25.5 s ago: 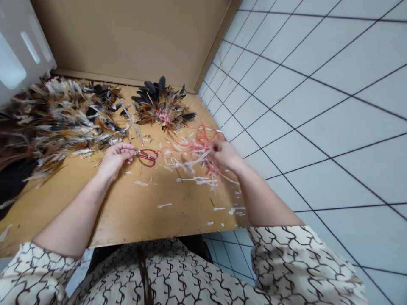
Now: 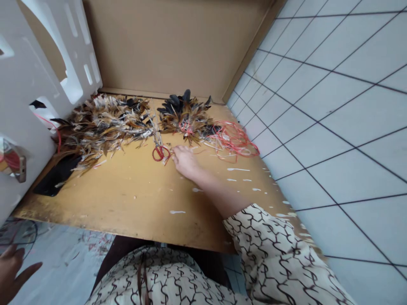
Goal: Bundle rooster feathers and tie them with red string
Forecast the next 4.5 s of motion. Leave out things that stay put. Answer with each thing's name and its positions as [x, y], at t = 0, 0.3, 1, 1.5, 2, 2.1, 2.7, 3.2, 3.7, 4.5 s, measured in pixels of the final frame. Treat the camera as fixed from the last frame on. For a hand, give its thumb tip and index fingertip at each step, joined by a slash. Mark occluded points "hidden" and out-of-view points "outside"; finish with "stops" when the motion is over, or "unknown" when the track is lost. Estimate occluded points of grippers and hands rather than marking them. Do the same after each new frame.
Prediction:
red-handled scissors: [160, 149] [160, 149] [159, 148] [146, 151] [146, 150] [145, 150] stops
single pale rooster feather: hidden hidden hidden hidden hidden hidden hidden [148, 123] [143, 147] [129, 140]
right hand: [171, 157]/[168, 152] [177, 153]/[173, 151] [185, 153]/[179, 156] [184, 154]/[177, 155] [189, 157]/[185, 158] [190, 155]/[186, 157] [150, 136]/[147, 137] [149, 134]/[147, 136] [140, 146]/[146, 148] [140, 160]/[143, 159]

